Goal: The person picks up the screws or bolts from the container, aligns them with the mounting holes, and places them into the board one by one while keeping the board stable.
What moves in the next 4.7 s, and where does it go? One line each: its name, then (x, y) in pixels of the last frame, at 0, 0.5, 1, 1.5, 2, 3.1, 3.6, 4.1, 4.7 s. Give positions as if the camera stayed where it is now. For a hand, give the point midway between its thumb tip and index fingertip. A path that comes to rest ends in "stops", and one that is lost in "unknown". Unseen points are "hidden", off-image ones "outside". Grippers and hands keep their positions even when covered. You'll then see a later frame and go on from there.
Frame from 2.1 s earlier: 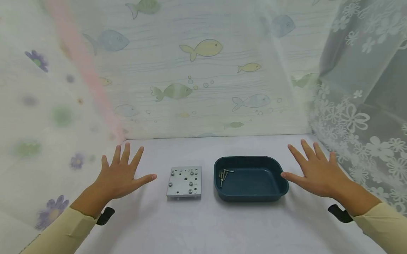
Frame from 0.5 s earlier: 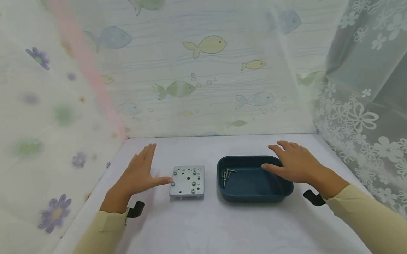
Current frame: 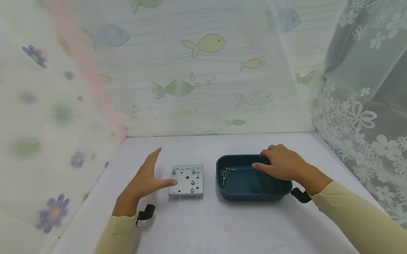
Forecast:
left hand: (167, 164) (175, 171) (176, 176) (177, 177) stops
right hand: (255, 163) (243, 162) (232, 166) (228, 166) (227, 170) (222, 175) (221, 175) (222, 171) (222, 167)

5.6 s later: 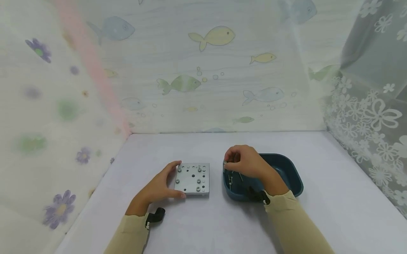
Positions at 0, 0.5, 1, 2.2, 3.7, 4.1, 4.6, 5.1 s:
silver socket-head bolt: (225, 166) (215, 172) (206, 180) (204, 185) stops
right hand: (223, 164) (214, 170) (206, 176) (203, 181) stops

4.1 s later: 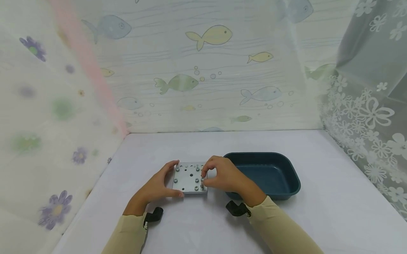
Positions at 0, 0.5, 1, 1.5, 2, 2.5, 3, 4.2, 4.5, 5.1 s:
right hand: (201, 180) (201, 179) (201, 180) (201, 183) (201, 184) (201, 185) (207, 171) (236, 169) (233, 172) (225, 177)

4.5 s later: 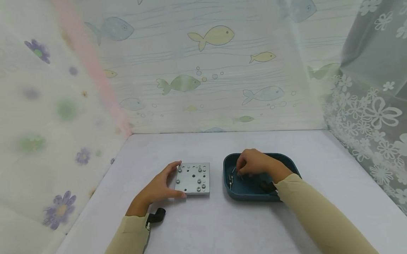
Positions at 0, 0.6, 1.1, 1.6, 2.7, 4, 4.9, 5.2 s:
silver socket-head bolt: (231, 181) (231, 181) (233, 185) hidden (235, 169) (211, 167) (192, 175) (192, 173)
right hand: (236, 173) (227, 178) (231, 178) (230, 182) (233, 166) (210, 166) (192, 175) (191, 172)

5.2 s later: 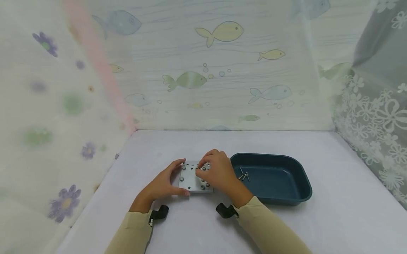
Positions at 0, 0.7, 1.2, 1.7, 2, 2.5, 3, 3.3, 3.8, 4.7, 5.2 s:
right hand: (196, 170) (196, 171) (188, 172) (188, 173) (190, 171) (195, 172) (195, 172) (196, 170) (207, 164) (237, 169) (244, 173)

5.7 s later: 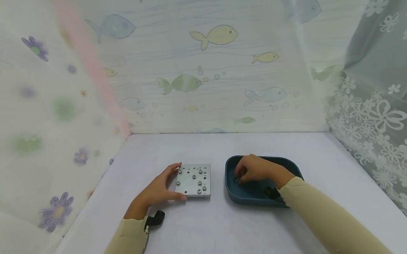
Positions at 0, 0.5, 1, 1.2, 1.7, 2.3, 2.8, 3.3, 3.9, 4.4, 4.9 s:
thin silver screw: (237, 180) (237, 182) (236, 181) (236, 181) (237, 178) (239, 174) (237, 171) (233, 162) (218, 162) (202, 174) (189, 183)
right hand: (235, 181) (235, 182) (235, 182) (235, 182) (234, 182) (237, 175) (234, 168) (231, 164) (215, 163) (200, 175) (187, 183)

